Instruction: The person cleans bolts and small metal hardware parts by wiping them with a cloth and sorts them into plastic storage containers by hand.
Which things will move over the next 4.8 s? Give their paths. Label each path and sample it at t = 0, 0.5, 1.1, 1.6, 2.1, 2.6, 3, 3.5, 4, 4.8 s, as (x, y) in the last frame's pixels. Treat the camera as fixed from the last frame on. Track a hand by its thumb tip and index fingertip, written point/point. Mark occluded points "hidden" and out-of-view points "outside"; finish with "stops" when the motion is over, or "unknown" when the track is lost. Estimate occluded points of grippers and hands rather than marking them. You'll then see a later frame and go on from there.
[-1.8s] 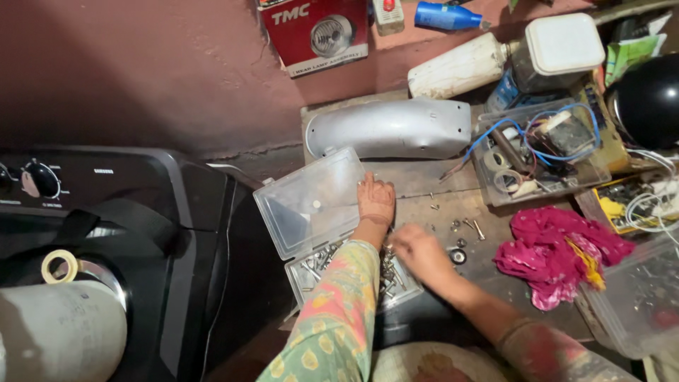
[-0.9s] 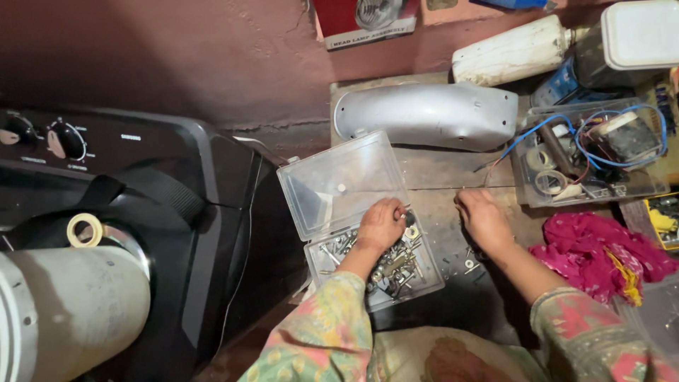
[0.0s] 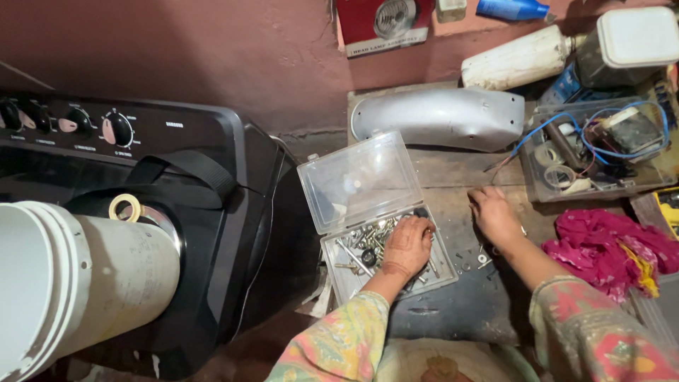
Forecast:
left hand: (428, 235)/(430, 230) (406, 240)/(407, 237) (409, 254)/(411, 250) (409, 257)/(410, 253) (410, 260)/(411, 257) (411, 262)/(413, 258) (411, 256)/(412, 245) (428, 253)/(430, 244) (408, 257)/(410, 249) (395, 260)/(396, 249)
right hand: (471, 206)/(470, 193) (473, 223)/(471, 213) (459, 271)/(455, 249) (472, 254)/(473, 245) (461, 271)/(445, 248) (453, 266)/(454, 257) (447, 252)/(446, 239) (464, 258)/(463, 238) (436, 259)/(431, 255) (469, 249)/(466, 243)

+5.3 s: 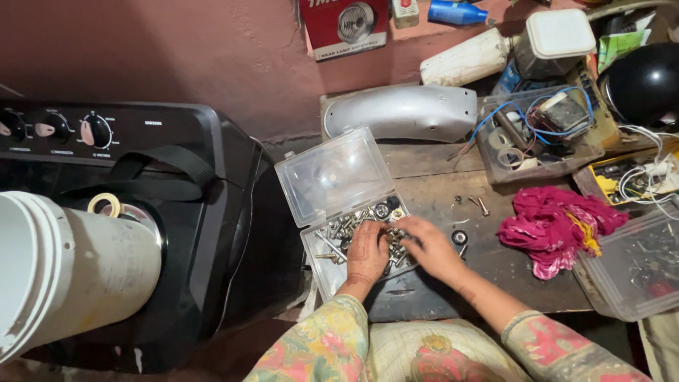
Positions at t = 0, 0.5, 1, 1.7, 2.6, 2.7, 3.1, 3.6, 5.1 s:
round black and silver washer: (459, 237) (459, 237) (479, 233) hidden hidden hidden hidden hidden hidden
left hand: (384, 237)/(384, 226) (406, 238)/(408, 229) (428, 235)/(429, 227) (430, 240)/(426, 224) (400, 227)/(396, 221) (398, 225)/(392, 220) (445, 241)/(447, 237) (418, 229)/(417, 224) (315, 236)/(309, 227)
right hand: (405, 246)/(399, 232) (461, 228)/(455, 212) (461, 243)/(456, 229) (454, 210)/(452, 194) (426, 221)/(420, 216) (434, 214)/(429, 202) (474, 226)/(473, 223) (457, 219)/(459, 217) (439, 221)/(438, 218)

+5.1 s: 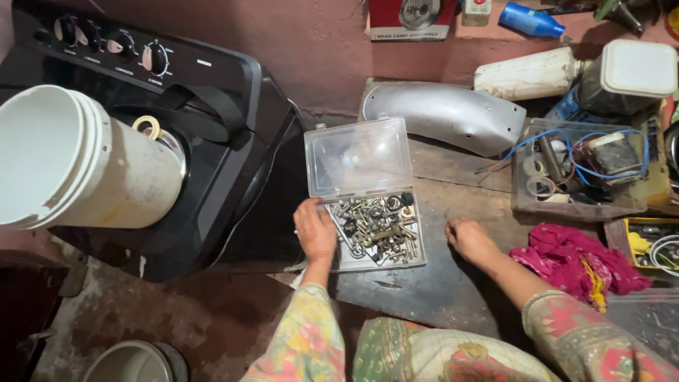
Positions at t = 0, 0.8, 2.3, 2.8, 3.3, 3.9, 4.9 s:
clear flat hinged box of bolts: (366, 202) (383, 201) (383, 239) (403, 240) (393, 252) (448, 223) outside
pink patterned cloth: (575, 265) (575, 265) (575, 265) (367, 256) (454, 235) (401, 141) outside
left hand: (323, 213)/(320, 202) (326, 180)/(333, 174) (329, 229)/(315, 224) (342, 243)/(330, 243) (359, 230)/(349, 226) (339, 200)/(355, 187) outside
right hand: (449, 234)/(449, 231) (353, 252)/(355, 219) (492, 250)/(525, 230) (354, 268)/(359, 233) (467, 230)/(476, 221) (459, 203)/(451, 189) outside

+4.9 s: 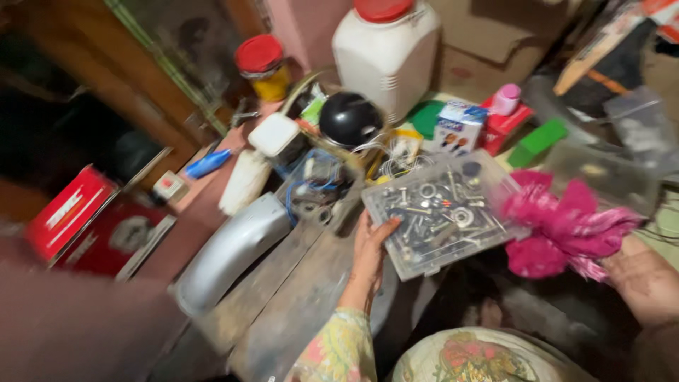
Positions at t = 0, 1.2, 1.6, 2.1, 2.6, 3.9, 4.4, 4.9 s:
clear flat hinged box of bolts: (446, 214) (596, 181) (596, 181) hidden hidden hidden hidden hidden
clear rounded hinged container: hidden (481, 206) (471, 216) (397, 270) (356, 289) (330, 265) (346, 239) (305, 296)
pink patterned cloth: (562, 225) (653, 175) (526, 216) (435, 236) (313, 319) (352, 268) (357, 191) (407, 263)
pile of small metal hardware with red pieces: hidden (462, 198) (455, 210) (383, 274) hidden hidden (296, 275) (241, 324)
left hand: (392, 220)/(381, 202) (443, 201)/(407, 190) (429, 224)/(406, 221) (366, 296)/(351, 303) (322, 348)/(314, 353) (311, 296)/(336, 292) (288, 309)/(319, 295) (250, 333)/(246, 308)
right hand: (483, 136)/(486, 113) (656, 174)/(669, 163) (517, 205)/(523, 188) (428, 236)/(433, 222) (311, 298)/(308, 277) (365, 275)/(368, 257) (364, 196)/(368, 191) (383, 226)/(388, 217)

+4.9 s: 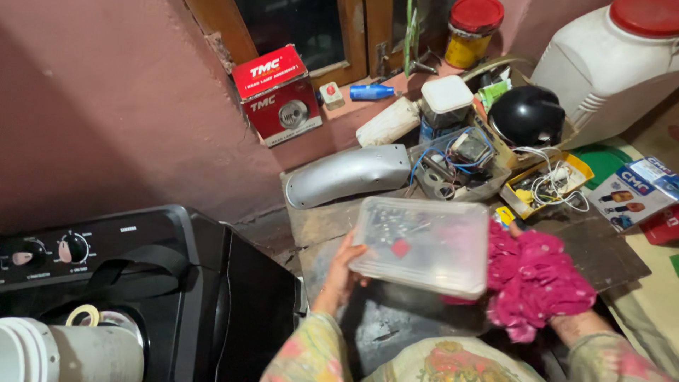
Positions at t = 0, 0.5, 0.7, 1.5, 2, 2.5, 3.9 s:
clear rounded hinged container: (421, 245) (365, 278) (353, 262) (369, 269) (377, 262) (379, 252) (418, 224)
pink patterned cloth: (525, 278) (483, 245) (478, 228) (472, 248) (472, 248) (467, 245) (482, 240)
pile of small metal hardware with red pieces: (398, 231) (375, 266) (381, 266) (406, 263) stops
left hand: (362, 245)/(362, 225) (352, 232)/(344, 218) (365, 247)/(346, 221) (377, 320)/(371, 283) (329, 254)/(303, 242) (343, 281)/(340, 286) (450, 235)/(431, 229)
right hand: (517, 230)/(526, 226) (493, 251)/(494, 231) (440, 261)/(442, 245) (410, 273)/(415, 287) (434, 233)/(425, 220) (459, 260)/(470, 236) (488, 248)/(484, 223)

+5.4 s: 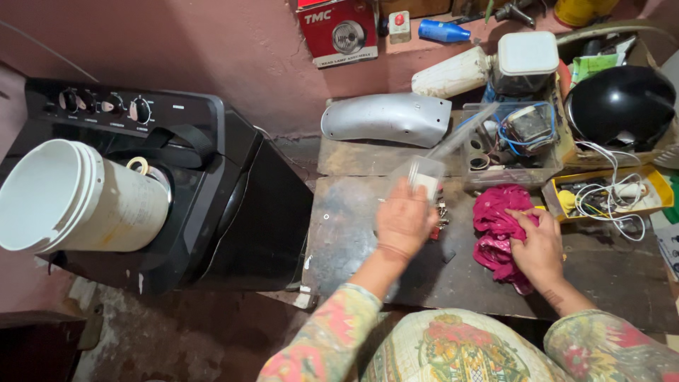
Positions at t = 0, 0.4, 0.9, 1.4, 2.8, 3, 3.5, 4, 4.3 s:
clear rounded hinged container: (424, 175) (446, 188) (403, 159) (340, 164) (367, 153) (395, 171) (308, 179) (343, 206) (321, 195)
pink patterned cloth: (504, 231) (504, 231) (502, 233) (499, 226) (399, 213) (355, 221) (456, 189) (510, 245) (572, 238)
left hand: (431, 209)/(419, 198) (458, 234)/(462, 217) (381, 181)/(365, 171) (313, 205)/(323, 212) (313, 175)/(319, 145) (329, 176)/(332, 152) (261, 191)/(264, 175) (309, 215)/(298, 202) (327, 217)/(323, 199)
right hand: (514, 239)/(510, 212) (512, 240)/(506, 214) (509, 242)/(504, 216) (519, 207)/(513, 187) (401, 183)/(409, 187) (356, 208)/(348, 209) (525, 175)/(513, 153) (556, 248)/(579, 244) (663, 258)/outside

